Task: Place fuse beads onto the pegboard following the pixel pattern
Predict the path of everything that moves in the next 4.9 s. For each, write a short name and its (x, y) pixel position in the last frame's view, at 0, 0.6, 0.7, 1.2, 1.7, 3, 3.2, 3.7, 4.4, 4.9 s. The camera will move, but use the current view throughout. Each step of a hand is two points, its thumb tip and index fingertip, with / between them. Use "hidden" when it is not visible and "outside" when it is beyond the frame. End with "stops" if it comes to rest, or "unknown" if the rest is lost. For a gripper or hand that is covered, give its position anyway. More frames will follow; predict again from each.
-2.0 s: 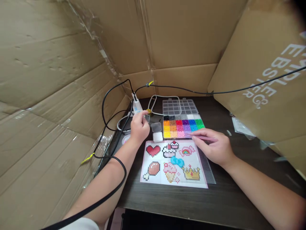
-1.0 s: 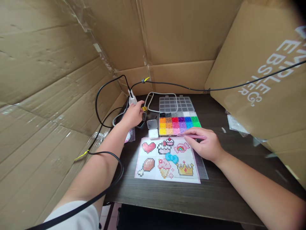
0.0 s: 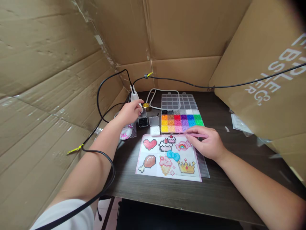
small clear box of black beads: (143, 121) (148, 130) (151, 135) (157, 141) (157, 139) (152, 137) (153, 138) (156, 138) (157, 139) (156, 141)
left hand: (139, 111)/(144, 104) (144, 118)/(147, 110) (147, 121)/(150, 114) (154, 126)/(156, 122) (154, 125)/(157, 123) (154, 128)/(153, 127) (156, 137)/(149, 139) (151, 137)/(148, 144) (152, 140)/(151, 146) (151, 141)/(152, 147)

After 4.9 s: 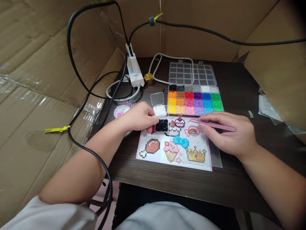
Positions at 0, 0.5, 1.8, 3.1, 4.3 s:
pink tweezers: (212, 125) (212, 125) (211, 118) (200, 116) (187, 125)
left hand: (153, 123)/(154, 131) (153, 123)/(154, 131) (150, 117)/(147, 123) (163, 108)/(163, 107) (164, 110)/(164, 111)
right hand: (200, 125)/(200, 124) (200, 125)/(200, 124) (202, 118)/(198, 115) (192, 117)/(189, 114) (179, 126)/(177, 127)

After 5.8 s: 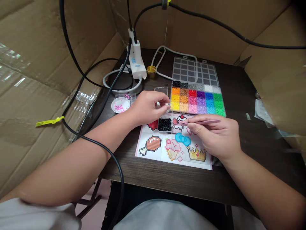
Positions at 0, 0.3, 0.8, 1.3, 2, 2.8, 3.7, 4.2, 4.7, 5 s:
pink tweezers: (198, 123) (212, 116) (218, 112) (217, 112) (240, 105) (249, 143) (230, 141) (230, 142) (232, 137) (240, 115)
black fuse bead: hidden hidden (194, 117) (194, 117) (208, 111) (217, 137) (202, 138) (201, 139) (205, 136) (211, 117)
right hand: (186, 122)/(186, 123) (198, 115)/(199, 115) (208, 112)/(208, 114) (208, 111)/(209, 113) (230, 101)/(227, 107) (238, 138)/(238, 140) (220, 139)/(218, 140) (219, 139)/(218, 139) (225, 136)/(221, 137) (230, 115)/(226, 117)

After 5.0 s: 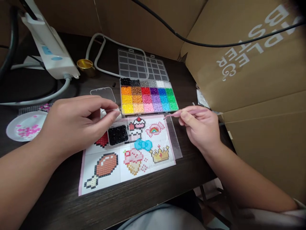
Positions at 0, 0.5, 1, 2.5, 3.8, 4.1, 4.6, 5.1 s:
pink tweezers: (185, 112) (184, 113) (185, 114) (181, 118) (180, 118) (179, 121) stops
black fuse bead: (164, 118) hidden hidden (164, 127) (163, 128) (162, 132) stops
right hand: (179, 113)/(176, 116) (177, 112)/(176, 115) (177, 113)/(178, 115) (175, 119)/(173, 121) (175, 120)/(174, 121) (174, 124)/(174, 124) (173, 122)/(173, 124) (171, 123)/(170, 124)

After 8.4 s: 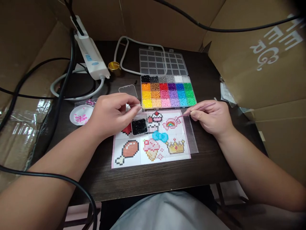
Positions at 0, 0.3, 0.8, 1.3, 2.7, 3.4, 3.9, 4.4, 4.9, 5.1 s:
pink tweezers: (195, 111) (197, 107) (204, 104) stops
right hand: (188, 111)/(186, 113) (190, 108)/(188, 110) (196, 104)/(195, 104) (197, 103)/(197, 105) (200, 104)/(199, 106) stops

